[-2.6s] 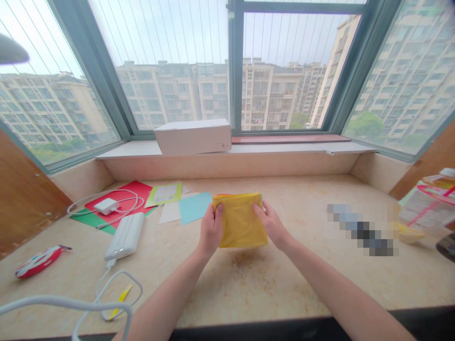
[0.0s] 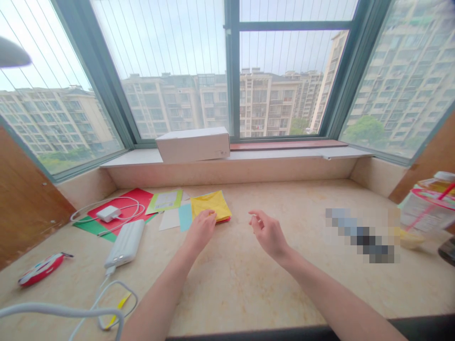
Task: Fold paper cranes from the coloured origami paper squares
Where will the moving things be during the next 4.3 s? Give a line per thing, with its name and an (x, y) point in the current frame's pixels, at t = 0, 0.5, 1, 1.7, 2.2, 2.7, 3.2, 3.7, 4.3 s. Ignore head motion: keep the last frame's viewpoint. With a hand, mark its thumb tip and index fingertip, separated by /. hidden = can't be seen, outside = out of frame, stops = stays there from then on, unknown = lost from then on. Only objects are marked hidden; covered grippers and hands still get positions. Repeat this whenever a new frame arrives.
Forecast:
yellow origami sheet: (211, 206) (235, 215) (241, 223) (255, 226) (251, 230) (258, 244) (254, 235) (257, 240) (255, 230)
left hand: (214, 221)/(218, 219) (229, 228)/(234, 226) (236, 231)/(241, 224) (243, 224)/(248, 226) (243, 225)/(242, 223) (248, 228)/(249, 235) (252, 231)/(255, 231) (248, 232)/(251, 232) (255, 236)/(256, 233)
right hand: (254, 219)/(249, 215) (255, 208)/(248, 214) (256, 219)/(250, 216) (268, 223)/(264, 220) (270, 230)/(259, 231) (261, 232)/(263, 244) (260, 226)/(255, 226) (263, 231)/(262, 234) (262, 224)/(263, 215)

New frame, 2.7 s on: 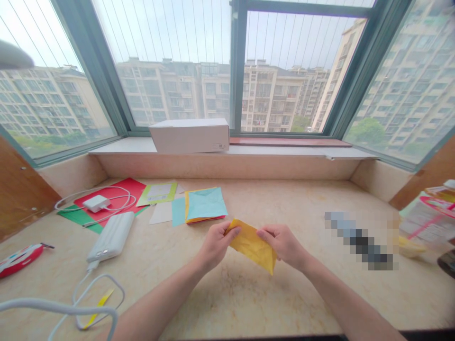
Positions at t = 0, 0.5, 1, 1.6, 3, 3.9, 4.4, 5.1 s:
yellow origami sheet: (252, 245) (249, 236) (252, 242) (251, 231) (247, 236) (242, 237) (242, 240) (240, 247)
left hand: (243, 229)/(244, 235) (248, 233)/(251, 232) (243, 233)/(246, 232) (250, 238)/(251, 234) (242, 227)/(239, 237) (237, 241)/(229, 248) (230, 241)/(232, 251) (230, 249)/(238, 242)
right hand: (256, 233)/(258, 245) (256, 227)/(250, 226) (259, 232)/(257, 236) (258, 225)/(260, 215) (257, 222)/(253, 228) (249, 236)/(246, 235) (249, 239)/(242, 239) (251, 246)/(244, 244)

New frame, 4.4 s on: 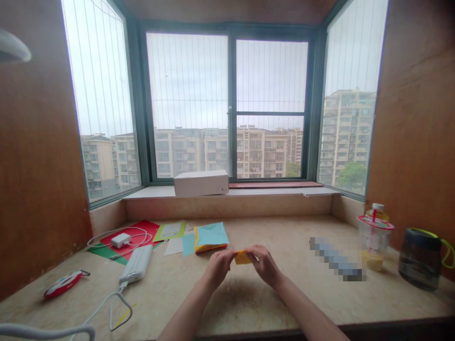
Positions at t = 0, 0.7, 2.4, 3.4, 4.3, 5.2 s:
yellow origami sheet: (242, 257) (242, 262) (246, 257) (247, 260) (235, 249) (239, 232)
left hand: (234, 259)/(235, 268) (234, 262)/(240, 260) (238, 267)/(243, 248) (239, 269)/(246, 256) (229, 255)/(230, 259) (243, 238)/(243, 240)
right hand: (248, 253)/(243, 257) (249, 259)/(245, 262) (252, 260)/(249, 255) (249, 261)/(247, 255) (248, 266)/(245, 266) (253, 240)/(251, 241)

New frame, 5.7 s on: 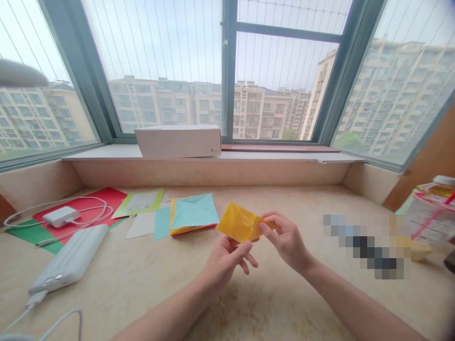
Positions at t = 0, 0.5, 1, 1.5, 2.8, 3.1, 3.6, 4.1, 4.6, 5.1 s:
yellow origami sheet: (240, 224) (241, 222) (243, 224) (238, 221) (244, 220) (248, 220) (251, 221) (249, 224) (248, 224) (239, 219)
left hand: (253, 242)/(255, 238) (249, 236)/(253, 237) (253, 237)/(255, 245) (249, 233)/(252, 239) (239, 228)/(245, 223) (243, 231)/(237, 213) (251, 238)/(254, 235) (249, 233)/(253, 235) (253, 234)/(256, 232) (235, 223)/(238, 227)
right hand: (262, 225)/(259, 229) (260, 224)/(256, 220) (263, 221)/(258, 225) (256, 229)/(245, 232) (254, 241)/(247, 241) (258, 232)/(255, 235) (260, 227)/(263, 216) (276, 214)/(275, 207) (264, 221)/(251, 229) (261, 225)/(248, 233)

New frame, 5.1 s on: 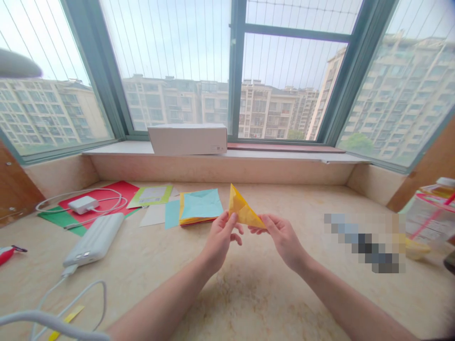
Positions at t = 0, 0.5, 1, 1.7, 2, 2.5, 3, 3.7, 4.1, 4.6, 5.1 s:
yellow origami sheet: (243, 210) (248, 229) (246, 228) (248, 222) (247, 227) (245, 229) (243, 231) (249, 232) (255, 228) (254, 238) (255, 237)
left hand: (239, 214)/(241, 218) (246, 219)/(241, 219) (249, 223)/(249, 228) (255, 231)/(253, 223) (251, 229)/(247, 216) (252, 236)/(249, 212) (251, 231)/(249, 212) (246, 235)/(250, 209) (252, 229)/(247, 207) (248, 221)/(256, 228) (251, 223)/(254, 229)
right hand: (263, 217)/(251, 223) (252, 231)/(244, 222) (251, 233)/(245, 222) (253, 228)/(247, 219) (255, 227)/(249, 221) (254, 234)/(247, 221) (253, 235)/(246, 223) (253, 233)/(248, 218) (263, 223)/(257, 221) (261, 229)/(253, 230) (261, 226)/(254, 228)

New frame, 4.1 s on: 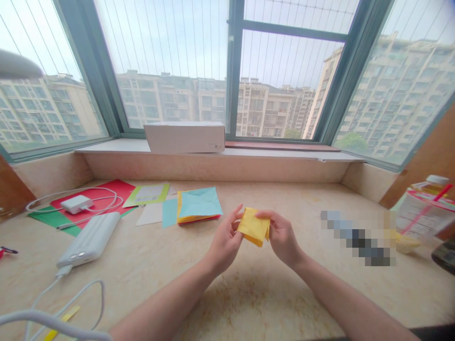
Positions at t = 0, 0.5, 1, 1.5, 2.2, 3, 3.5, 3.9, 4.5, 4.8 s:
yellow origami sheet: (254, 226) (253, 236) (254, 235) (251, 231) (253, 237) (249, 225) (248, 216) (248, 216) (247, 220) (243, 222)
left hand: (251, 227)/(245, 205) (247, 219)/(255, 226) (250, 222)/(253, 227) (248, 221)/(243, 226) (248, 225)/(248, 233) (244, 217)/(242, 222) (246, 218)/(244, 227) (243, 218)/(243, 223) stops
right hand: (261, 221)/(256, 220) (259, 228)/(251, 228) (259, 225)/(253, 226) (256, 219)/(253, 214) (256, 219)/(253, 224) (255, 217)/(251, 225) (253, 218)/(250, 226) (253, 221)/(247, 226) (256, 219)/(256, 207) (255, 222)/(254, 219)

